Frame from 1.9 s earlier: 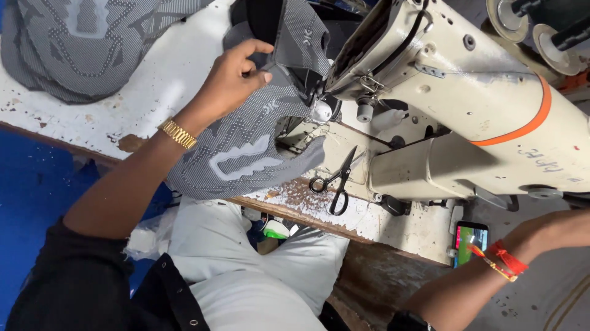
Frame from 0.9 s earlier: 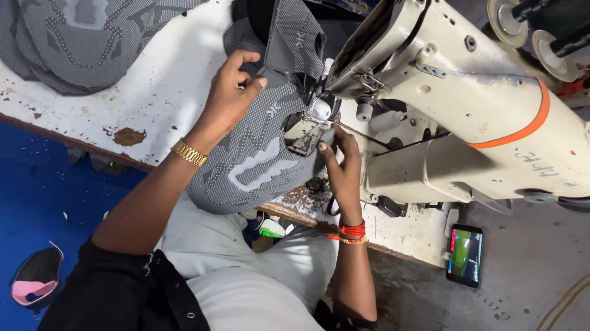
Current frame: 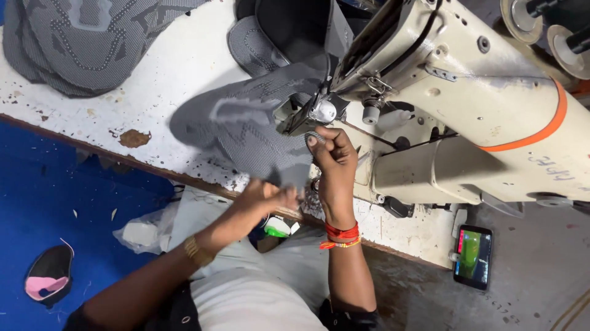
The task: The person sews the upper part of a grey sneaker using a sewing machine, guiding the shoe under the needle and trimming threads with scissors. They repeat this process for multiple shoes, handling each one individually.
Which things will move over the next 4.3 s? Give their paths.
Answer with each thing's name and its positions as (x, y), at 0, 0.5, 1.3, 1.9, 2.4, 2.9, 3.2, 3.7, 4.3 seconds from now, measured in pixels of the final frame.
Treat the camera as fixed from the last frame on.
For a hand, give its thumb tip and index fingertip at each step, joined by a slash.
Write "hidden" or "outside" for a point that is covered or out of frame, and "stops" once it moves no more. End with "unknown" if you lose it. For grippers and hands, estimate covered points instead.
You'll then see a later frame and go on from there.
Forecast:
grey knit shoe upper: (254, 124) (272, 89) (289, 59) (277, 70) (276, 67) (273, 66) (264, 82) (254, 131) (263, 94)
left hand: (290, 196)/(291, 205) (292, 115)/(298, 105) (299, 81)/(303, 70) (295, 90)/(297, 80) (294, 89)/(294, 79) (290, 88)/(294, 81) (280, 105)/(275, 98) (298, 155)/(307, 163) (286, 119)/(293, 135)
right hand: (311, 144)/(315, 134) (318, 133)/(318, 122) (403, 166)/(412, 150) unknown

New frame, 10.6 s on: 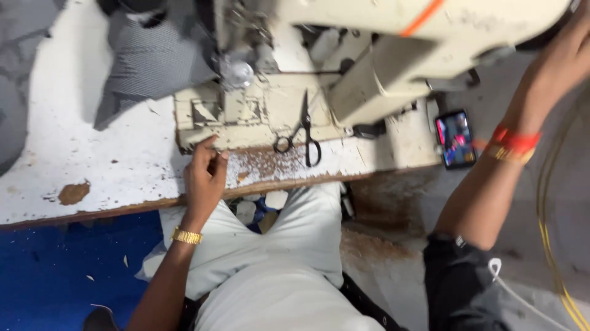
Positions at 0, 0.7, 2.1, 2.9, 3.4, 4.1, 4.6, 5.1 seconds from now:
grey knit shoe upper: hidden outside (209, 207) (217, 189) (190, 160) (170, 152) (174, 156) (170, 122)
left hand: (225, 153)/(215, 136) (33, 139)/outside (127, 221)/(131, 193) (238, 158)/(228, 145) (223, 113)/(223, 104) (218, 101)/(216, 88) (208, 85)/(207, 74) (228, 59)/(228, 53)

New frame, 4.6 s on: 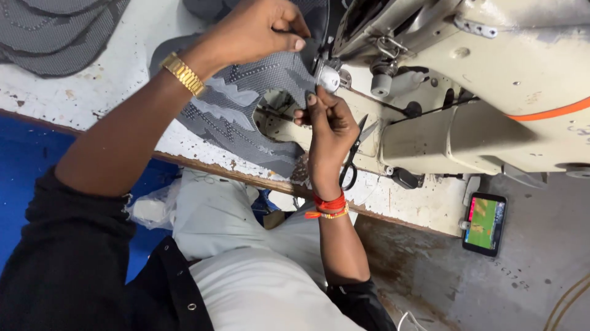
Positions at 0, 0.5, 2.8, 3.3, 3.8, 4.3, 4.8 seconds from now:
grey knit shoe upper: (242, 99) (250, 65) (255, 117) (244, 105) (244, 105) (235, 107) (236, 110)
left hand: (301, 45)/(303, 35) (325, 28)/(327, 23) (263, 44)/(256, 8) (297, 131)/(294, 123) (289, 187)/(281, 155) (287, 218)/(296, 204) (270, 130)/(268, 115)

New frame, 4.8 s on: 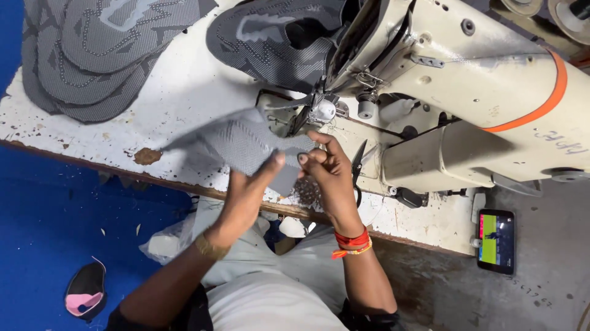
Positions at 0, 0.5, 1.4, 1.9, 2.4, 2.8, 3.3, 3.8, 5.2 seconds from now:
grey knit shoe upper: (249, 147) (260, 72) (279, 51) (264, 57) (257, 65) (244, 120) (254, 134) (238, 85) (241, 77)
left hand: (279, 162)/(277, 149) (280, 102)/(282, 83) (290, 77)/(298, 61) (284, 85)/(288, 65) (281, 87)/(285, 79) (289, 125)/(282, 106) (297, 141)/(304, 139) (282, 107)/(288, 101) (288, 83)/(273, 50)
right hand: (307, 157)/(309, 136) (308, 128)/(314, 115) (517, 171)/(525, 166) unknown

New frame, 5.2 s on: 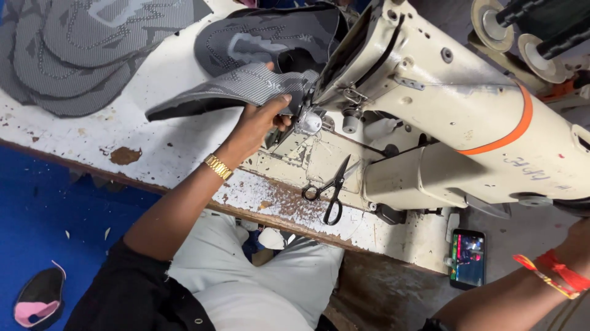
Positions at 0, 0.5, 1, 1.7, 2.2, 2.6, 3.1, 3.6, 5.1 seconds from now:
grey knit shoe upper: (244, 89) (256, 74) (243, 84) (250, 97) stops
grey knit shoe upper: (115, 23) (115, 23) (115, 23) (115, 23) (108, 13) (33, 5) (213, 241) (243, 242) (229, 172)
left hand: (286, 98)/(273, 65) (292, 99)/(293, 93) (278, 105)/(256, 88) (147, 66)/(105, 38) (94, 31)/(63, 24) (39, 58)/(15, 45) (169, 227)/(180, 208) (277, 194)/(269, 180) (286, 136)/(293, 127)

